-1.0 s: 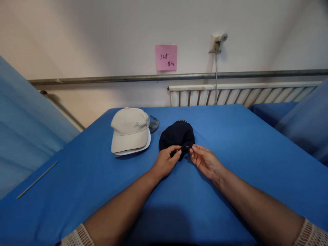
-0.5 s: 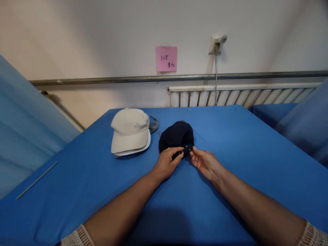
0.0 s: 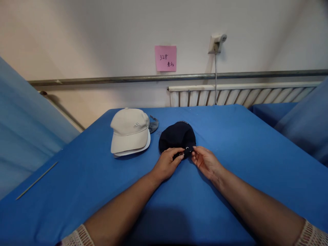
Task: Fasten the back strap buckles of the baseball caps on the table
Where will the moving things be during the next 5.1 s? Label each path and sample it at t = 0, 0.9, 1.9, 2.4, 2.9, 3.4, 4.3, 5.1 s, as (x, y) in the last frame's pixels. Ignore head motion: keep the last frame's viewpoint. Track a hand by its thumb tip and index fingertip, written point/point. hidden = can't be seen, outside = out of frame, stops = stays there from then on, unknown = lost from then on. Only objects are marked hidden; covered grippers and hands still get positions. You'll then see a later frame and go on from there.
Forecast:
left hand: (184, 157)/(187, 151) (185, 157)/(186, 152) (185, 157)/(183, 154) (183, 156)/(183, 154) (185, 154)/(183, 152) (183, 154)/(182, 157) (183, 152)/(180, 157) (185, 158)/(182, 151)
right hand: (193, 147)/(196, 149) (190, 148)/(195, 150) (190, 152)/(194, 152) (190, 153)/(193, 153) (188, 154)/(192, 154) (188, 152)/(193, 153) (187, 155)/(189, 154) (190, 149)/(194, 149)

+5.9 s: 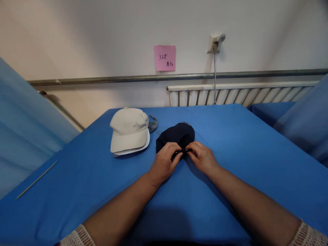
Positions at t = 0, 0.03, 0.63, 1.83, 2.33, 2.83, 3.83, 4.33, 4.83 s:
navy baseball cap: (176, 137) (176, 137) (177, 138) (176, 138) (177, 138) (177, 140) (178, 147) (179, 149) (179, 154)
left hand: (181, 155)/(183, 151) (181, 155)/(183, 151) (177, 157)/(181, 156) (176, 157)/(179, 157) (178, 158)/(181, 157) (180, 167)/(186, 165) (167, 144)/(168, 146) (176, 146)/(177, 142) (174, 146)/(176, 142)
right hand: (190, 152)/(184, 150) (190, 152)/(185, 150) (194, 154)/(190, 151) (185, 159)/(184, 156) (189, 157)/(183, 155) (193, 162)/(188, 161) (187, 154)/(187, 150) (188, 151)/(186, 146) (191, 149)/(192, 154)

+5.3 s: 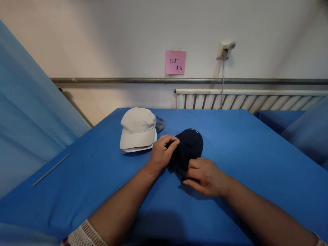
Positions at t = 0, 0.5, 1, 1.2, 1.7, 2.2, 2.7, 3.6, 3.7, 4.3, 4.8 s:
navy baseball cap: (185, 152) (182, 153) (183, 155) (186, 154) (186, 154) (185, 154) (185, 153) (184, 156) (183, 156) (184, 156) (183, 159)
left hand: (178, 141)/(179, 141) (166, 138)/(168, 137) (167, 141)/(169, 138) (170, 145)/(168, 145) (174, 159)/(173, 161) (167, 160)/(165, 163) (176, 159)/(170, 159) (169, 157)/(163, 161) (171, 156)/(165, 158) (172, 160)/(174, 161) (176, 155)/(177, 145)
right hand: (185, 183)/(190, 181) (188, 168)/(191, 168) (199, 154)/(199, 158) (200, 151)/(200, 155) (197, 153)/(198, 157) (199, 150)/(199, 154) (196, 153)/(196, 157) (195, 154)/(196, 158) (195, 154)/(195, 158) (195, 154)/(196, 158) (195, 157)/(194, 160)

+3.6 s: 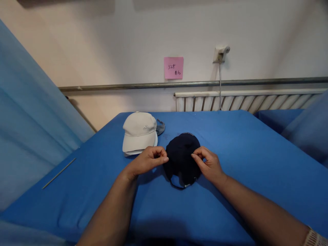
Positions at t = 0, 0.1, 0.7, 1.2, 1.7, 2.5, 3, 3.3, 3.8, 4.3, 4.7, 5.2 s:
navy baseball cap: (182, 157) (182, 157) (183, 157) (182, 160) (182, 164) (181, 164) (174, 158) (173, 158) (175, 153) (197, 151) (200, 161) (198, 160)
left hand: (168, 158)/(163, 162) (170, 157)/(165, 159) (171, 161)/(173, 162) (174, 156)/(176, 146) (176, 154)/(177, 152) (175, 153)/(176, 151) (166, 142)/(166, 140) (167, 150)/(166, 147) (173, 138)/(172, 138) (189, 127)/(193, 128) (194, 130)/(198, 129) (180, 154)/(185, 150)
right hand: (194, 155)/(195, 159) (193, 155)/(194, 159) (194, 155)/(194, 159) (193, 158)/(192, 160) (199, 153)/(197, 152) (192, 161)/(191, 162) (198, 153)/(194, 151) (196, 154)/(192, 150) (207, 140)/(205, 140) (221, 130)/(219, 130) (207, 140)/(207, 137) (212, 137)/(210, 139)

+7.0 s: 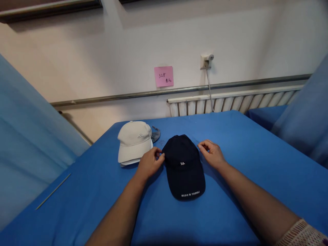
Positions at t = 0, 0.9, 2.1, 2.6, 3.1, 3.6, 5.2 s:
left hand: (163, 155)/(162, 156) (168, 155)/(166, 161) (162, 145)/(160, 151) (178, 134)/(179, 131) (174, 131)/(175, 129) (161, 148)/(161, 147) (168, 152)/(169, 153)
right hand: (199, 146)/(198, 149) (196, 150)/(195, 152) (198, 147)/(198, 153) (202, 141)/(201, 148) (205, 182)/(200, 185) (192, 178)/(196, 181) unknown

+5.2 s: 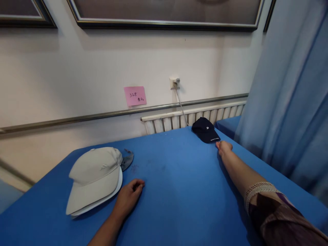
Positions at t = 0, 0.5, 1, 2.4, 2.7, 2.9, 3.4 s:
beige baseball cap: (95, 177) (95, 177) hidden (111, 162) (154, 165) (160, 164) (161, 165)
left hand: (143, 184)/(145, 184) (136, 187)/(139, 184) unknown

